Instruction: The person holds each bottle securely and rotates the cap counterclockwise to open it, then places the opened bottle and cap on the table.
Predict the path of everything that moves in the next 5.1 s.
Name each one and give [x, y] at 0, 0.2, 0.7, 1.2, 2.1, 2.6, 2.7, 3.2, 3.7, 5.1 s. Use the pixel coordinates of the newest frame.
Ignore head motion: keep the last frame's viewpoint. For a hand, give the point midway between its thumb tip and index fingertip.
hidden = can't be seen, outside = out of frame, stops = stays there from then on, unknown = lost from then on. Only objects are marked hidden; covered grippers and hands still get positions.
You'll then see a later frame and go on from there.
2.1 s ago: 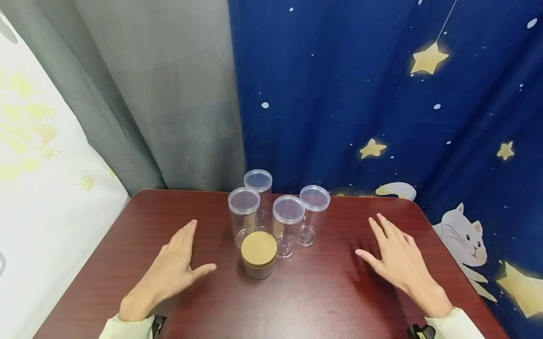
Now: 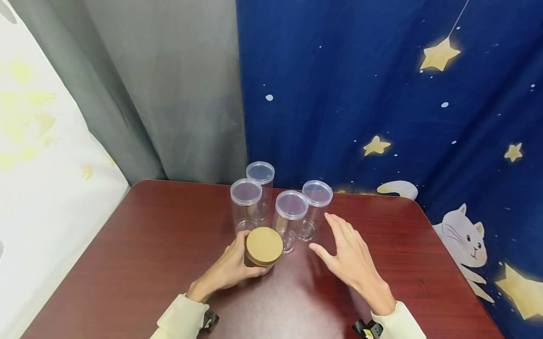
gold screw lid: [264, 245] [265, 243] [282, 238] [289, 238] [290, 246] [288, 249] [288, 251] [289, 248] [291, 248] [290, 253]
short clear plastic jar: [259, 261] [257, 259] [269, 248] [273, 248] [273, 254] [272, 256] stops
left hand: [254, 253] [254, 250] [267, 242] [279, 241] [279, 249] [279, 254] [279, 255] [279, 253] [279, 251] [281, 257]
right hand: [314, 231] [308, 233] [290, 237] [280, 240] [278, 245] [277, 253] [277, 254] [282, 248] [281, 243] [279, 253]

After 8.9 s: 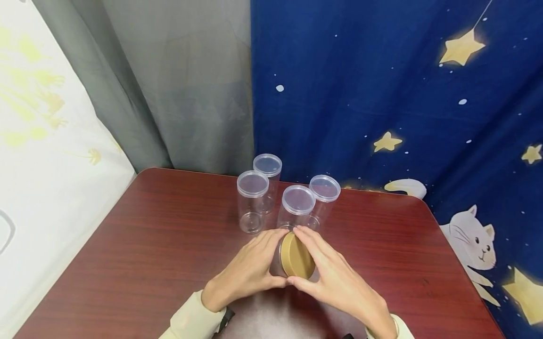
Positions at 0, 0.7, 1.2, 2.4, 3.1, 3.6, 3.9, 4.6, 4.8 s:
gold screw lid: [297, 255] [298, 253] [298, 255] [299, 257] [309, 250] [324, 243] [337, 242] [353, 239] [355, 238]
short clear plastic jar: [278, 259] [279, 258] [279, 259] [279, 259] [276, 246] [253, 237] [237, 229] [212, 226] [206, 223]
left hand: [285, 256] [286, 256] [287, 258] [284, 257] [270, 248] [247, 239] [232, 231] [207, 227] [201, 224]
right hand: [286, 256] [292, 245] [288, 248] [286, 257] [297, 248] [314, 242] [328, 240] [346, 239] [349, 234]

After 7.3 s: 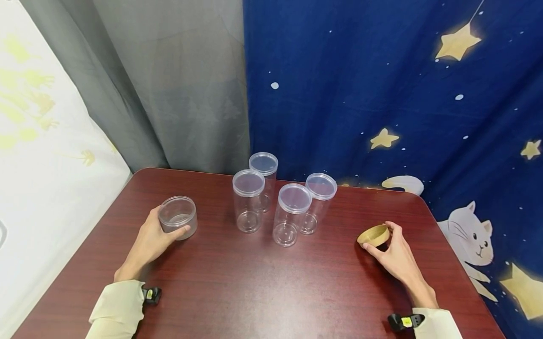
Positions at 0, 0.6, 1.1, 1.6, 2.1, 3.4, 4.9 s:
left hand: [170, 216] [165, 216] [167, 217] [164, 216] [163, 208] [238, 201] [243, 209]

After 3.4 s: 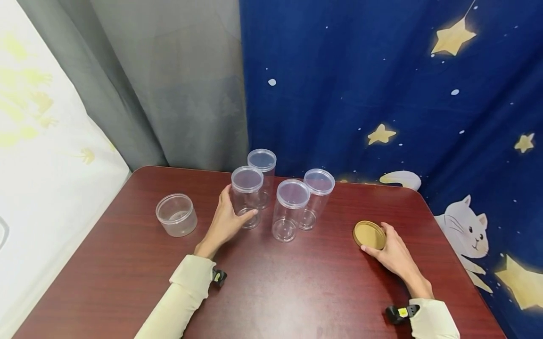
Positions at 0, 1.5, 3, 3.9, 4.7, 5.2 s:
tall clear plastic jar: [247, 199] [250, 206] [274, 236] [279, 240] [279, 246] [284, 240]
clear plastic screw lid: [247, 178] [254, 184] [292, 231] [299, 237] [301, 243] [305, 236]
left hand: [237, 198] [242, 205] [268, 236] [272, 241] [273, 249] [275, 244]
right hand: [369, 236] [365, 236] [292, 235] [288, 236] [284, 248] [294, 230]

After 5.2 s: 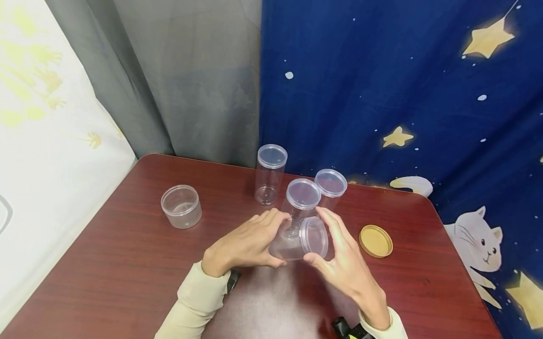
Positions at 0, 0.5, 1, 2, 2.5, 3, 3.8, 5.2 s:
right hand: [304, 232] [303, 236] [298, 246] [304, 242] stops

